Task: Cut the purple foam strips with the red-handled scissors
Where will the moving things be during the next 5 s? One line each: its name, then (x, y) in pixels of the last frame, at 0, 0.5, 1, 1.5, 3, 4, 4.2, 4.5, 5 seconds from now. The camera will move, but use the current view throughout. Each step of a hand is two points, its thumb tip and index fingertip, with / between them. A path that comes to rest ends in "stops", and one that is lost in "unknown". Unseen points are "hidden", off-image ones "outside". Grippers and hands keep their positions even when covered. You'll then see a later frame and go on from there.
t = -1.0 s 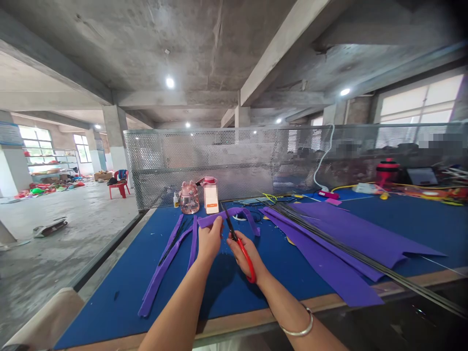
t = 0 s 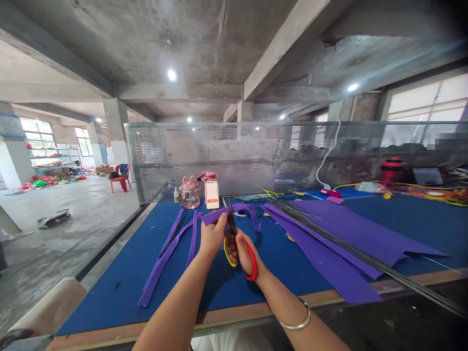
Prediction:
right hand: (239, 232)/(226, 238) (233, 232)/(227, 238) (235, 237)/(223, 236) (229, 231)/(227, 238) (230, 230)/(228, 238) (233, 232)/(229, 240) (231, 232)/(229, 240) (229, 232)/(228, 239) (232, 238)/(223, 236)

